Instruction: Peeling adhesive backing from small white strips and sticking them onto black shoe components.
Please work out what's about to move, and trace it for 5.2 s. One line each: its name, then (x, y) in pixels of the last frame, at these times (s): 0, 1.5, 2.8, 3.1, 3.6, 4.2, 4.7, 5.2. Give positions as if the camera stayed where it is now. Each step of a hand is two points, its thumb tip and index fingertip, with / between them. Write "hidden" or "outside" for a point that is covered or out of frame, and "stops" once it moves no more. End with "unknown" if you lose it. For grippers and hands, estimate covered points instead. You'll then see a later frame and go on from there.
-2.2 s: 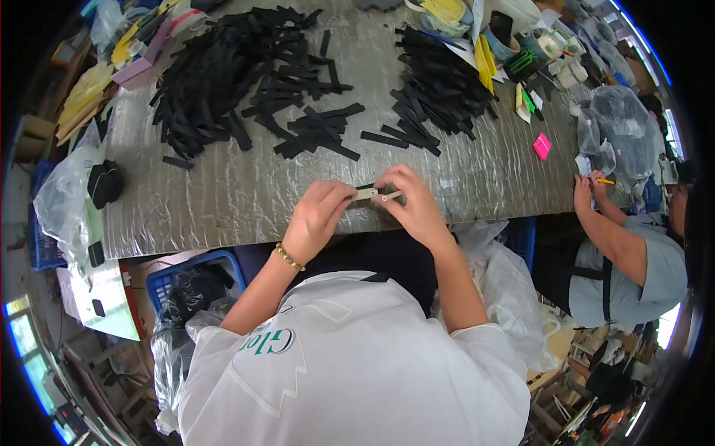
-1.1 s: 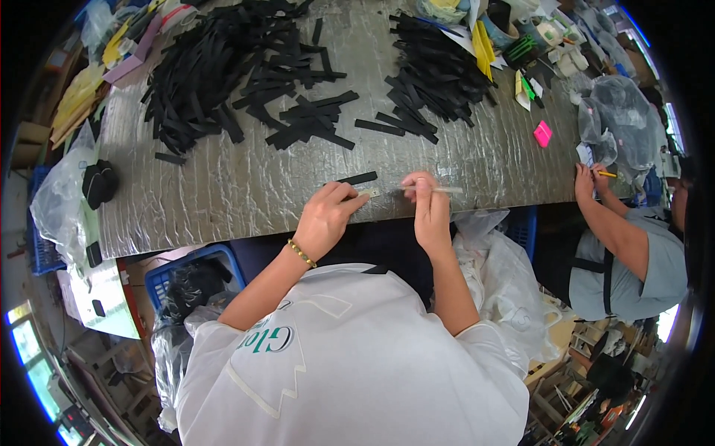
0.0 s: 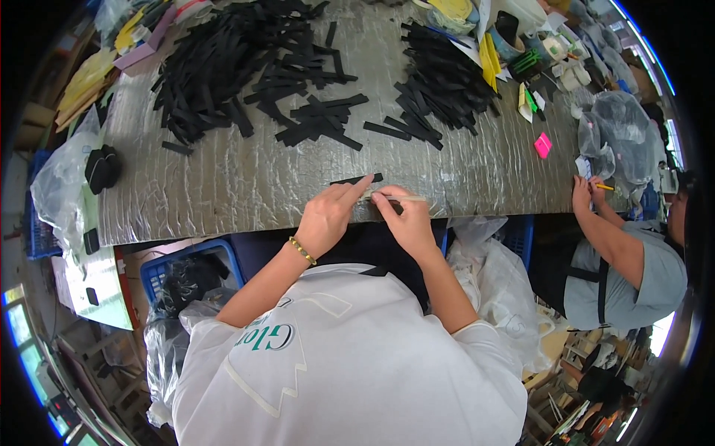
beige flat template strip: (366, 195) (363, 201) (368, 184) (374, 184) (375, 183) (375, 182) (366, 186) (368, 182)
thin white pen: (402, 198) (386, 200) (386, 194) (389, 194) (421, 182) (412, 183) (399, 186) (400, 187)
black fabric strip: (357, 180) (357, 180) (382, 183) (384, 184) (388, 183) hidden hidden hidden
left hand: (350, 204)/(370, 182) (347, 206)/(347, 199) (351, 197)/(361, 189) (357, 196)/(368, 188) (357, 200)/(373, 189) (358, 198)/(374, 188) (345, 199)/(362, 189) (351, 188)/(367, 160)
right hand: (377, 198)/(375, 197) (385, 203)/(384, 191) (383, 193)/(389, 185) (383, 193)/(388, 188) (407, 175)/(402, 182) (390, 181)/(390, 181) (376, 184)/(378, 180) (378, 185)/(376, 184)

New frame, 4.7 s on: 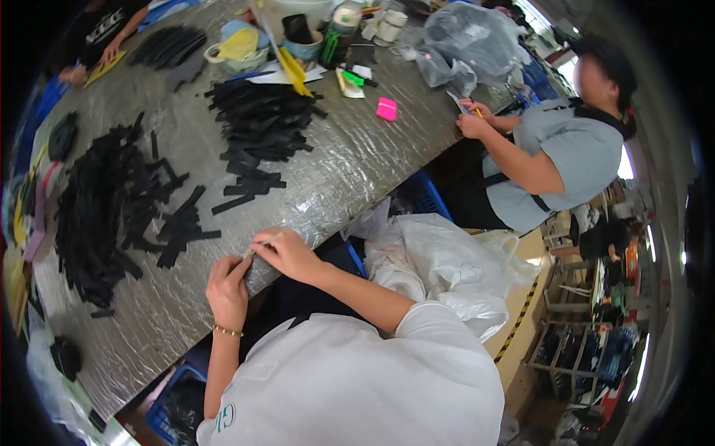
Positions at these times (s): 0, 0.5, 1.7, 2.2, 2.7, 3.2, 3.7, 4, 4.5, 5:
beige flat template strip: (247, 256) (245, 254) (213, 254) (194, 257) (235, 255) (241, 256) (242, 254) (242, 253) (243, 254) (232, 262)
thin white pen: (271, 239) (271, 240) (267, 265) (236, 221) (254, 247) (260, 254) (273, 222) (270, 232) (271, 235) (257, 244)
black fabric strip: (202, 235) (202, 235) (202, 235) (205, 235) (234, 260) (241, 252) (243, 251) hidden hidden hidden
left hand: (238, 278)/(245, 261) (237, 266)/(232, 237) (210, 271)/(206, 265) (193, 278)/(189, 272) (231, 270)/(229, 263) (235, 275)/(237, 263) (236, 276)/(240, 262) (236, 277)/(241, 261) (236, 274)/(241, 261) (232, 269)/(220, 240)
right hand: (252, 251)/(253, 246) (252, 251)/(253, 250) (259, 257)/(252, 245) (237, 225)/(234, 212) (252, 257)/(252, 247) (254, 257)/(258, 249) (256, 229)/(259, 234) (250, 244)/(254, 244) (251, 245)/(253, 243) (239, 258)/(240, 257)

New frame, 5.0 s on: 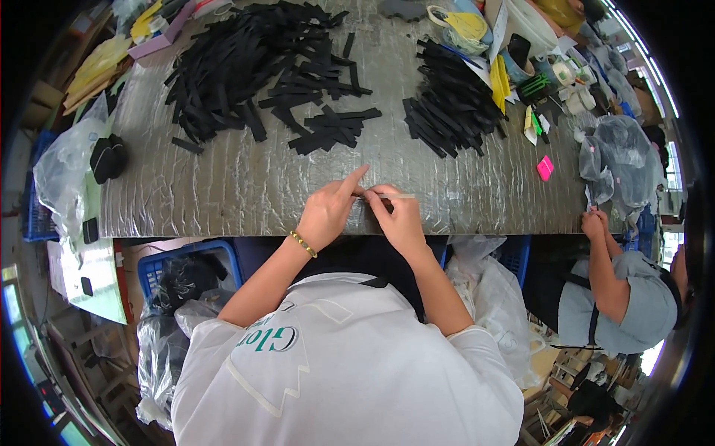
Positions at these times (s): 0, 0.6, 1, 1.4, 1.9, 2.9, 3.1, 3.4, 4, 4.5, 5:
beige flat template strip: (360, 194) (365, 193) (333, 172) (319, 165) (334, 173) (372, 192) (375, 192) (376, 192) (377, 192) (377, 191) (365, 193)
thin white pen: (392, 196) (377, 194) (370, 218) (376, 152) (377, 199) (386, 198) (413, 186) (417, 185) (416, 191) (413, 192) (397, 193)
black fabric strip: hidden (379, 196) (354, 194) (416, 147) stops
black fabric strip: hidden hidden hidden hidden (358, 181) (384, 194) (390, 192) (389, 191) hidden hidden hidden
left hand: (352, 199)/(366, 169) (353, 201)/(366, 180) (321, 187)/(320, 177) (307, 184)/(306, 173) (322, 187)/(323, 177) (353, 206)/(365, 197) (354, 206)/(369, 197) (356, 206)/(373, 197) (356, 206)/(374, 197) (357, 206)/(374, 196) (357, 198)/(373, 176)
right hand: (369, 196)/(367, 195) (380, 200)/(381, 188) (375, 204)/(376, 189) (371, 154)/(379, 146) (387, 185)/(388, 182) (384, 201)/(388, 197) (408, 186)/(405, 188) (422, 175)/(400, 183) (392, 188)/(392, 191) (390, 189)/(390, 189) (373, 195)/(373, 194)

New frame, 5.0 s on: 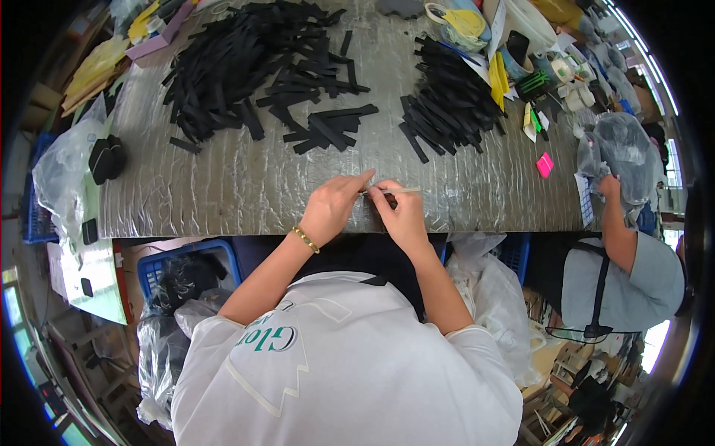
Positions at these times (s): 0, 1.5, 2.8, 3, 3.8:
beige flat template strip: (364, 191) (308, 149) (357, 186) (359, 187) (365, 187)
thin white pen: (397, 191) (349, 159) (379, 198) (378, 200) (409, 185)
black fabric strip: (327, 135) (333, 135) (373, 184) (373, 186) (378, 187)
left hand: (356, 196)/(372, 173) (297, 171)/(293, 165) (338, 198)/(345, 191) (339, 198)/(348, 190) (344, 200)/(364, 189)
right hand: (372, 192)/(372, 192) (348, 159)/(355, 149) (369, 193)/(378, 187) (369, 195)/(378, 190) (384, 181)/(382, 184)

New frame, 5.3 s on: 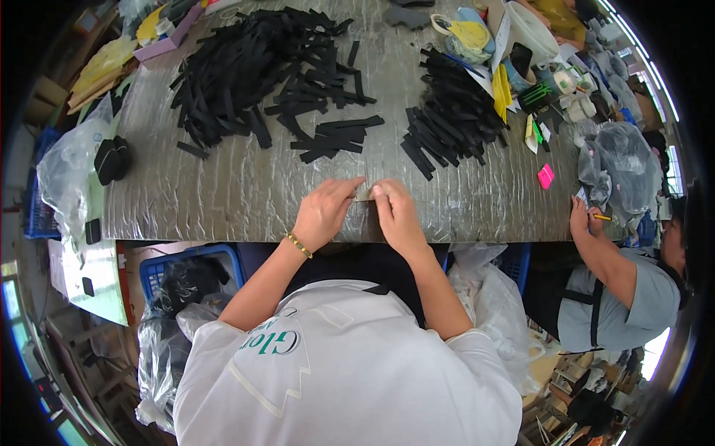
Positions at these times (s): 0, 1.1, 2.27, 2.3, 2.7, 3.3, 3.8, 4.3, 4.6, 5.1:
beige flat template strip: (362, 192) (314, 167) (370, 204) (370, 205) (373, 206) (374, 206) (373, 204) (364, 202) (366, 203) (331, 193)
thin white pen: (366, 198) (376, 168) (384, 219) (383, 220) (423, 203) (413, 206) (409, 209) (391, 208) (381, 203) (383, 226)
black fabric strip: hidden hidden (384, 204) (384, 205) (388, 205) hidden hidden hidden (381, 199) (360, 200)
left hand: (348, 201)/(362, 181) (301, 186)/(298, 180) (352, 216)/(360, 208) (353, 215)/(361, 208) (352, 218)/(368, 208) (353, 218)/(371, 209) (352, 213)/(370, 199) (353, 208)/(369, 186) (355, 210)/(368, 191) (322, 193)/(320, 186)
right hand: (371, 194)/(372, 191) (376, 168)/(379, 155) (377, 214)/(385, 210) (377, 214)/(386, 210) (408, 195)/(401, 199) (386, 203)/(387, 203) (382, 207)/(381, 207) (369, 206)/(369, 204) (383, 207)/(384, 197) (382, 215)/(384, 204)

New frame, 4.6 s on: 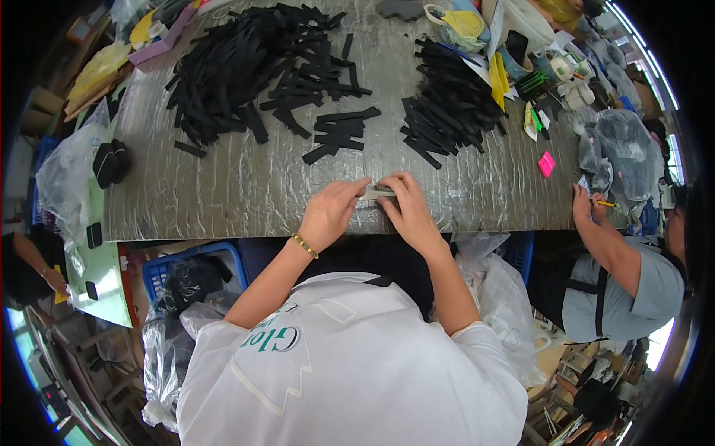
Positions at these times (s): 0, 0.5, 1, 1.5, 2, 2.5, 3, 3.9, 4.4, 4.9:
beige flat template strip: (368, 194) (332, 185) (341, 189) (363, 193) (370, 197) (382, 198) (384, 199) (385, 198) (372, 198) (378, 195)
thin white pen: (382, 194) (385, 217) (362, 146) (390, 197) (384, 211) (393, 209) (433, 196) (420, 202) (402, 201) (389, 201)
black fabric strip: (382, 188) (361, 191) (426, 154) stops
black fabric strip: (340, 143) (340, 143) (345, 142) (370, 196) (382, 197) (394, 200) (398, 198) hidden hidden (394, 196)
left hand: (356, 202)/(369, 182) (323, 185)/(321, 177) (331, 199)/(328, 188) (348, 196)/(348, 190) (355, 208)/(360, 201) (364, 209)/(375, 201) (365, 211)/(379, 203) (365, 209)/(381, 201) (364, 203)/(377, 183) (364, 202)/(372, 189)
right hand: (384, 198)/(385, 187) (384, 206)/(386, 194) (359, 152)/(365, 143) (383, 205)/(385, 191) (376, 208)/(381, 197) (387, 209)/(396, 203) (416, 188)/(405, 193) (397, 201)/(397, 200) (380, 199)/(380, 197) (391, 202)/(389, 189)

